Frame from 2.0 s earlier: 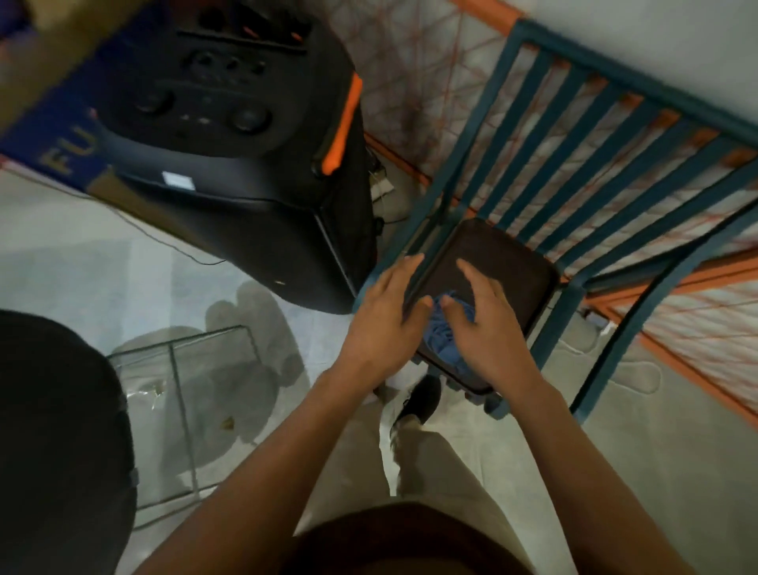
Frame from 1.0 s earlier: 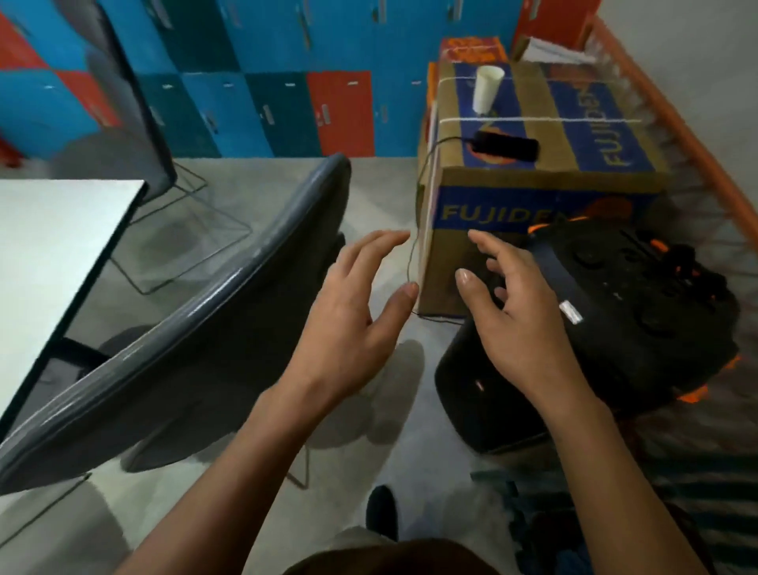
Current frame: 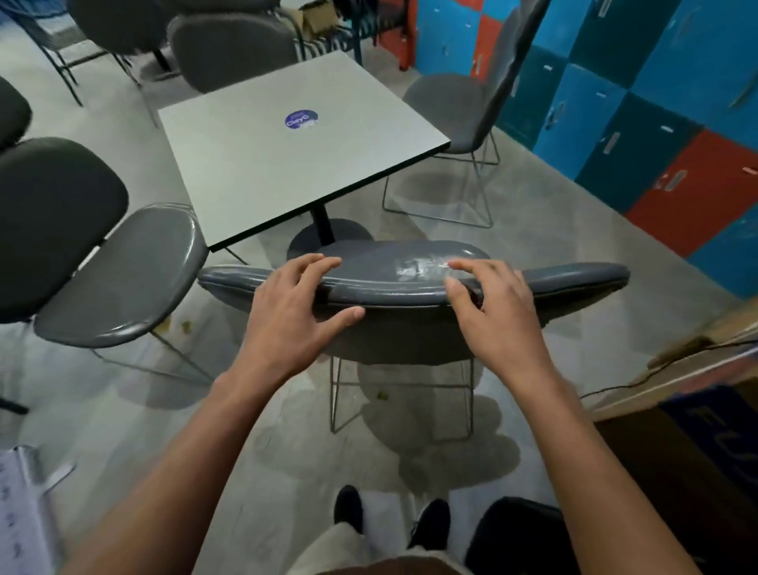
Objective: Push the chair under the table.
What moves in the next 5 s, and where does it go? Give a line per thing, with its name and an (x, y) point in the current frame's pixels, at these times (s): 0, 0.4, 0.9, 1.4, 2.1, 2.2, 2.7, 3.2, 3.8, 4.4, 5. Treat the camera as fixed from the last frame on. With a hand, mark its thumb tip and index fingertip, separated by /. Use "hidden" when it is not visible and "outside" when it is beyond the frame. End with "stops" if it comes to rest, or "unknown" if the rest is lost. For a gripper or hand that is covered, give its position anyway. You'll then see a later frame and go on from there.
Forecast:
gray padded chair with wire legs: (405, 320) (400, 319) (377, 325) (384, 338) (391, 339) (396, 333) (401, 286) (414, 267) (417, 225) (432, 221) (434, 218)
left hand: (360, 307)/(336, 258) (358, 306)/(328, 266) (356, 310)/(315, 286) (360, 323)/(307, 303) (369, 339)/(309, 325) (376, 330)/(315, 318) (392, 279)/(332, 282) (412, 254)/(352, 266) (438, 220)/(379, 240) (437, 222)/(380, 237) (429, 221)/(377, 232)
right hand: (451, 276)/(451, 259) (422, 312)/(439, 268) (413, 318)/(438, 272) (416, 327)/(439, 282) (428, 330)/(441, 289) (433, 321)/(444, 281) (441, 271)/(446, 234) (455, 245)/(455, 211) (473, 212)/(470, 182) stops

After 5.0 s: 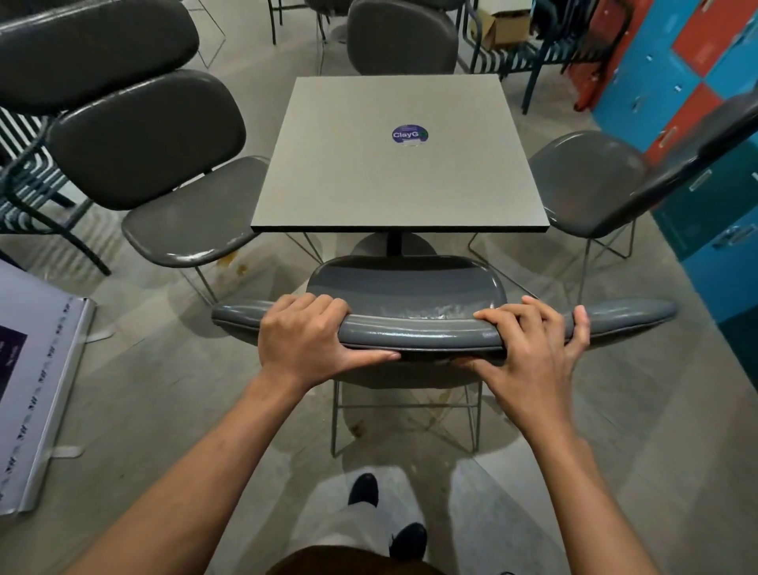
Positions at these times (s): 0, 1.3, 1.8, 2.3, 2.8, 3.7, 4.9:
gray padded chair with wire legs: (409, 341) (450, 327) stops
left hand: (393, 346)/(336, 324) (69, 369)/(62, 323) outside outside outside outside (38, 6)/outside
right hand: (460, 359)/(481, 317) (52, 366)/(71, 302) outside outside/(14, 203) outside/(7, 144) outside (7, 2)/(35, 2)

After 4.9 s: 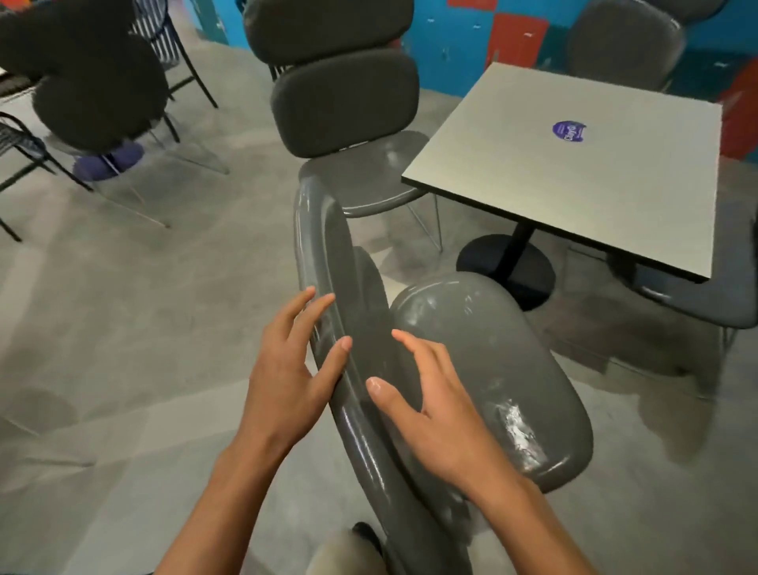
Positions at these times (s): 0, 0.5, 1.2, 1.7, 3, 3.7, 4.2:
gray padded chair with wire legs: (409, 379) (409, 379) (417, 364) (426, 366) (417, 364) (465, 363) (491, 362)
left hand: (346, 342)/(331, 294) (331, 284)/(337, 256) (318, 309)/(343, 290) (303, 299)/(355, 256) (271, 316)/(271, 271) (385, 341)/(351, 301) (458, 340)/(440, 295)
right hand: (374, 380)/(393, 323) (330, 370)/(382, 326) (313, 390)/(369, 367) (316, 363)/(371, 375) (316, 377)/(367, 389) (447, 395)/(514, 388) (519, 386)/(588, 378)

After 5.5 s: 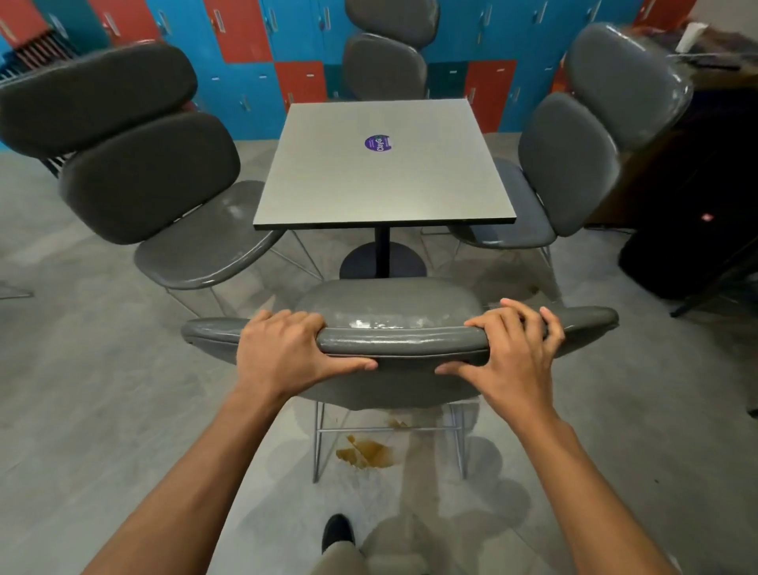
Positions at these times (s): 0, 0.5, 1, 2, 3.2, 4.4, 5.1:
gray padded chair with wire legs: (397, 353) (389, 299) (389, 301) (390, 301) (351, 319) (398, 309) (398, 309)
left hand: (371, 360)/(313, 347) (372, 291)/(319, 291) (370, 293)/(318, 292) (367, 293)/(337, 263) (274, 319)/(254, 268) outside outside
right hand: (435, 365)/(472, 326) (428, 302)/(462, 273) (426, 304)/(458, 272) (431, 294)/(460, 261) (408, 312)/(436, 267) (23, 260)/(42, 226) (20, 184)/(39, 165)

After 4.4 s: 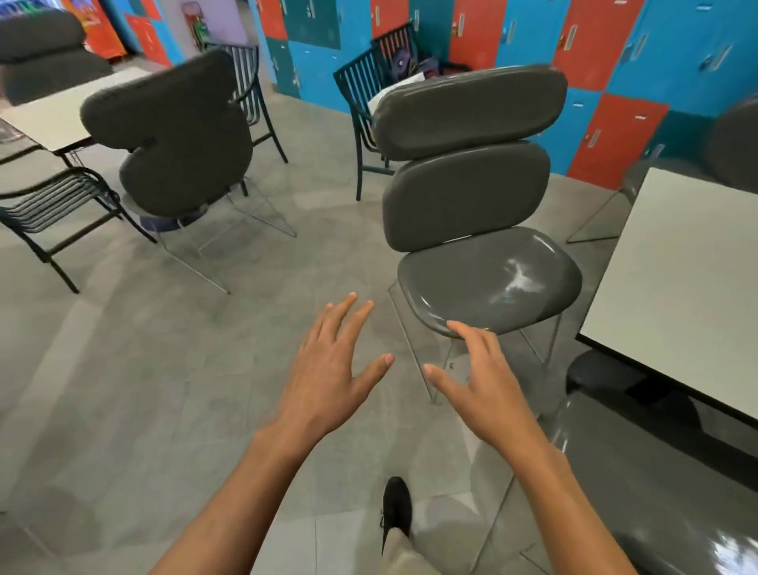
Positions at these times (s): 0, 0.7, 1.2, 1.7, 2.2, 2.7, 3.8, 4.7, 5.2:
gray padded chair with wire legs: (470, 211) (470, 211) (470, 211) (470, 211) (470, 211) (470, 211) (468, 188) (465, 173) (447, 151)
left hand: (390, 353)/(368, 299) (372, 210)/(359, 184) (338, 132)/(335, 114) (345, 97)/(346, 79) (372, 64)/(378, 52) (405, 60)/(421, 50) (471, 73)/(513, 74) (461, 68)/(493, 82) (434, 62)/(463, 71)
right hand: (427, 364)/(450, 317) (411, 221)/(430, 201) (363, 132)/(384, 119) (370, 85)/(394, 79) (399, 71)/(420, 62) (416, 69)/(437, 69) (454, 75)/(463, 83) (442, 86)/(441, 91) (421, 84)/(425, 87)

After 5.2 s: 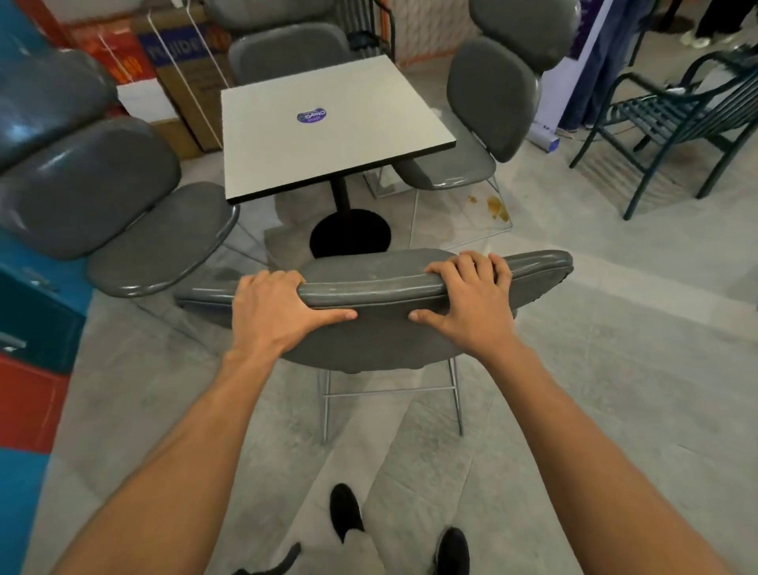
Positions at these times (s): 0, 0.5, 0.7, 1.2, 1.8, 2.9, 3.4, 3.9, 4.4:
gray padded chair with wire legs: (381, 318) (385, 307) (386, 295) (380, 270) (378, 252) (382, 246) (385, 248) (409, 263) (409, 263)
left hand: (356, 310)/(301, 297) (367, 287)/(309, 284) (373, 263)/(317, 263) (367, 220)/(316, 226) (372, 197)/(325, 209) (380, 185)/(332, 193) (358, 219)/(322, 186) (261, 270)/(218, 243) (144, 317)/(89, 293)
right hand: (410, 311)/(431, 270) (423, 290)/(438, 250) (426, 266)/(439, 228) (415, 226)/(427, 192) (415, 197)/(426, 169) (418, 191)/(424, 162) (419, 195)/(426, 162) (316, 274)/(313, 242) (180, 307)/(190, 266)

